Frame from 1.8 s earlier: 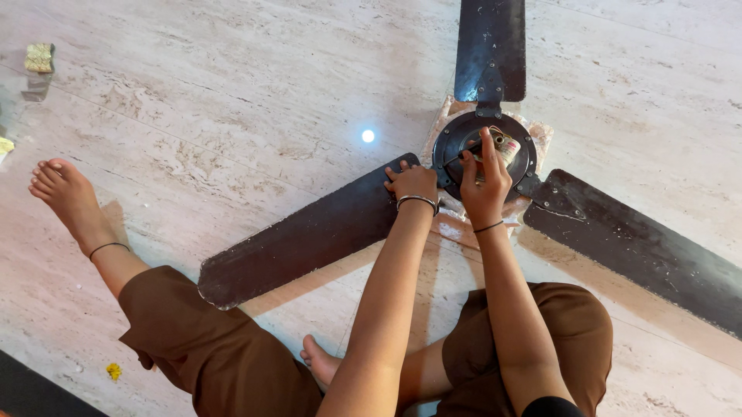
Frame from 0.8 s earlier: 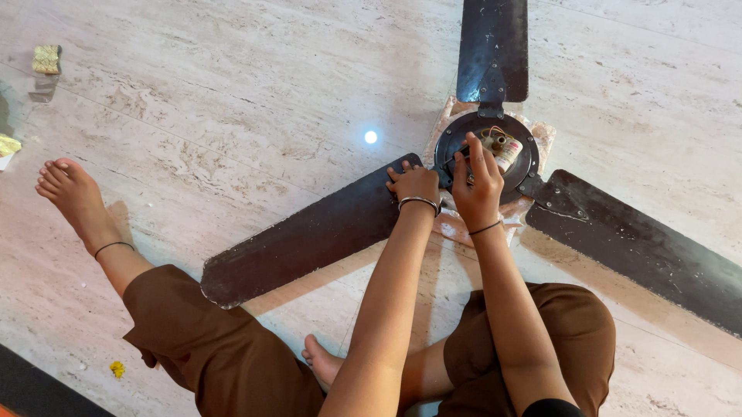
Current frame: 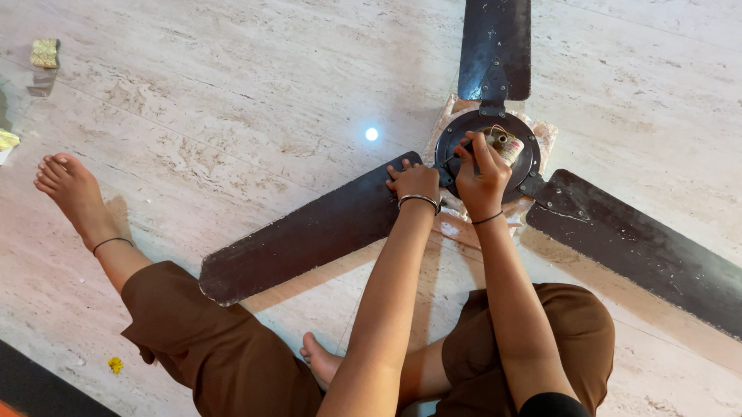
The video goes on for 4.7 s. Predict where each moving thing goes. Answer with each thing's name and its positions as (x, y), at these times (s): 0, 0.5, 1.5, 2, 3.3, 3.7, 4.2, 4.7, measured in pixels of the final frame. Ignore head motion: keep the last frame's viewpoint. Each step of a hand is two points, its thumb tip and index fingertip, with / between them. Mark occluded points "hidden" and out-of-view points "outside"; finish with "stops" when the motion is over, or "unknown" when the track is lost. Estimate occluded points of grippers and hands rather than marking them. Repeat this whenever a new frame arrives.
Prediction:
screwdriver with black and red handle: (465, 146) (464, 146) (463, 147) (468, 142) (446, 167) hidden hidden hidden
left hand: (427, 189)/(427, 176) (429, 193)/(429, 180) (428, 192)/(429, 178) (432, 188)/(431, 179) (456, 152)/(451, 152) (451, 132)/(456, 145) (451, 124)/(458, 140) (411, 127)/(418, 127)
right hand: (467, 147)/(470, 131) (465, 149)/(465, 131) (467, 150)/(463, 132) (467, 147)/(463, 130) (450, 173)/(452, 165) (475, 166)/(476, 159) (513, 153)/(515, 148) (522, 150)/(519, 145)

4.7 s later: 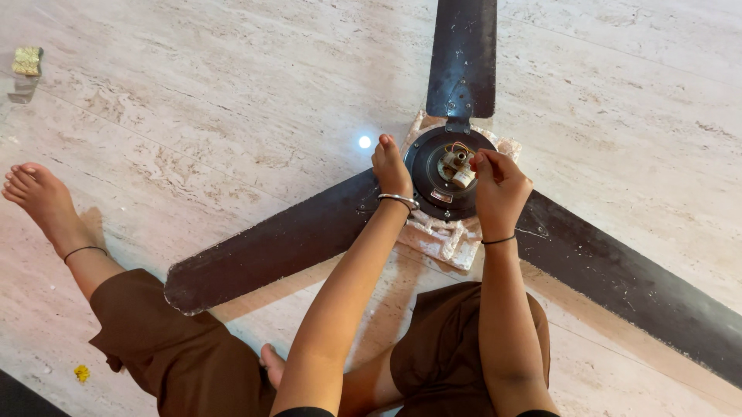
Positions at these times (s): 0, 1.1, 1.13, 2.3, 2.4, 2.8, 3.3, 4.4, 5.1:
left hand: (381, 134)/(392, 135) (366, 135)/(397, 122) (366, 135)/(396, 122) (402, 144)/(421, 150) (405, 146)/(420, 155) (400, 147)/(413, 156) (371, 144)/(389, 150) (371, 146)/(387, 152) (364, 147)/(381, 155)
right hand: (482, 156)/(480, 152) (469, 157)/(470, 151) stops

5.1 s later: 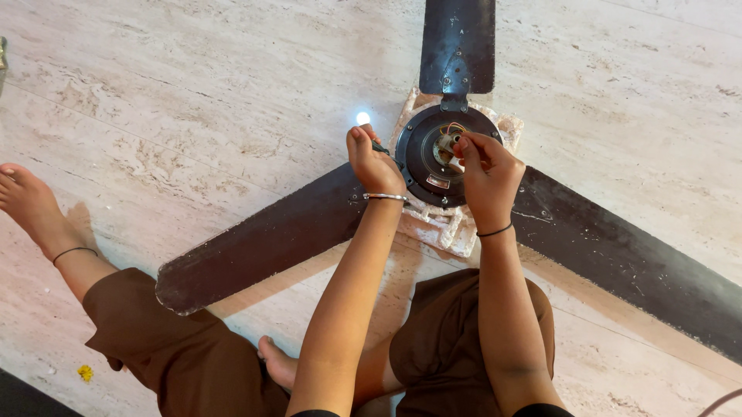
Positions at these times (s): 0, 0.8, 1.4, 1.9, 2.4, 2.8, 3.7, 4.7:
screwdriver with black and red handle: (377, 145) (399, 139) hidden hidden hidden hidden hidden hidden
left hand: (349, 130)/(369, 137) (379, 129)/(395, 136) (392, 125)/(403, 127) (402, 118)/(411, 139) (381, 112)/(395, 137) (388, 118)/(390, 144) (421, 143)/(410, 151) (405, 126)/(401, 139)
right hand: (464, 140)/(463, 133) (464, 140)/(463, 133) (469, 137)/(467, 133) (473, 137)/(471, 132) (475, 138)/(473, 132) (477, 138)/(475, 133) (476, 143)/(476, 137) (398, 154)/(397, 151)

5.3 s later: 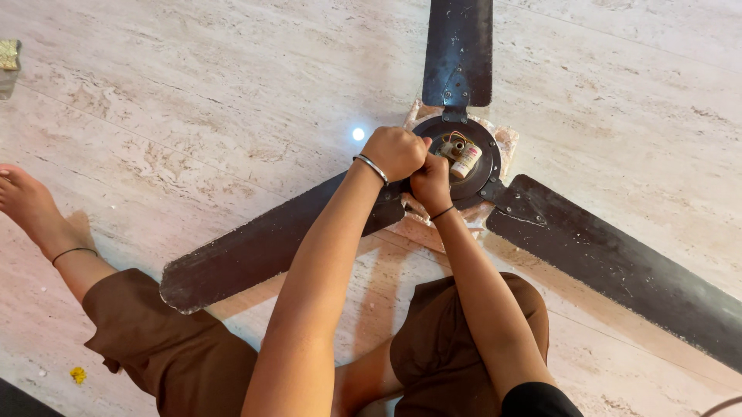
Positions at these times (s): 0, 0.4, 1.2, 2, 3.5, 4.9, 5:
left hand: (428, 143)/(408, 154) (402, 166)/(396, 163) (387, 169)/(386, 174) (401, 148)/(397, 148) (401, 152)/(403, 150) (440, 127)/(428, 143) (434, 122)/(428, 152)
right hand: (414, 162)/(410, 163) (411, 171)/(410, 172) (453, 152)/(447, 143) (413, 170)/(412, 164) (391, 159)/(394, 154) (395, 169)/(396, 164) (405, 167)/(409, 159)

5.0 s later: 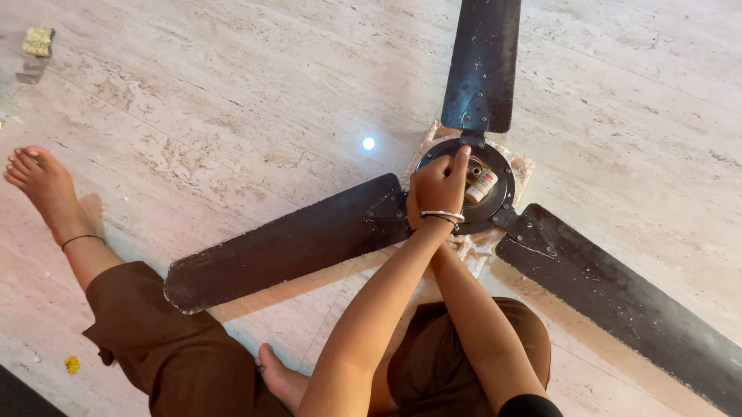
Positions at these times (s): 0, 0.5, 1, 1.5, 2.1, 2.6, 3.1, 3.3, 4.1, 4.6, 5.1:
left hand: (466, 149)/(456, 178) (457, 148)/(456, 172) (451, 157)/(444, 176) (453, 160)/(438, 175) (453, 160)/(437, 177) (461, 158)/(448, 179) (436, 195)/(425, 192) (447, 189)/(440, 187) (437, 168)/(439, 167) (453, 172)/(456, 153) (464, 169)/(442, 174)
right hand: (425, 186)/(430, 178) (443, 197)/(441, 191) (492, 175)/(485, 168) (503, 174)/(495, 169) (492, 180)/(492, 173) (432, 192)/(433, 190) (439, 196)/(436, 199) (432, 193)/(432, 198) (405, 178)/(413, 162) (419, 184)/(421, 166) (438, 175)/(443, 174)

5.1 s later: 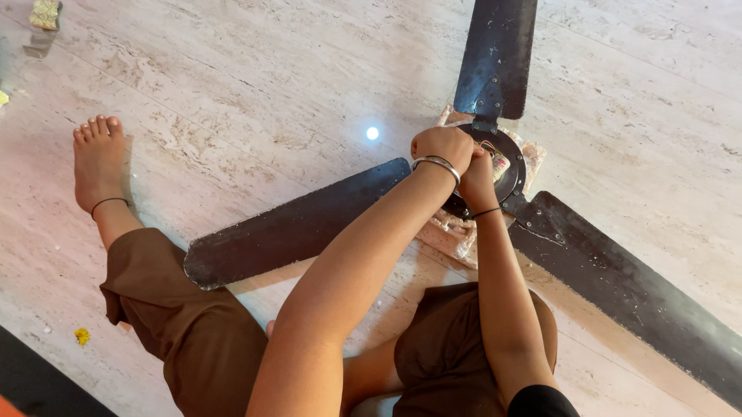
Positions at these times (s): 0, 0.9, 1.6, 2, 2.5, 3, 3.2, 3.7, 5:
left hand: (473, 148)/(451, 153) (458, 155)/(461, 141) (462, 150)/(449, 145) (452, 156)/(449, 148) (453, 154)/(451, 143) (457, 153)/(452, 144) (454, 152)/(450, 148) (455, 160)/(453, 151) (448, 150)/(438, 154)
right hand: (446, 155)/(451, 154) (447, 161)/(451, 151) (452, 162)/(455, 154) (452, 165)/(452, 159) (448, 166)/(451, 160) (452, 167)/(452, 161) (448, 169)/(451, 161) (444, 170)/(449, 161) (442, 168)/(445, 160)

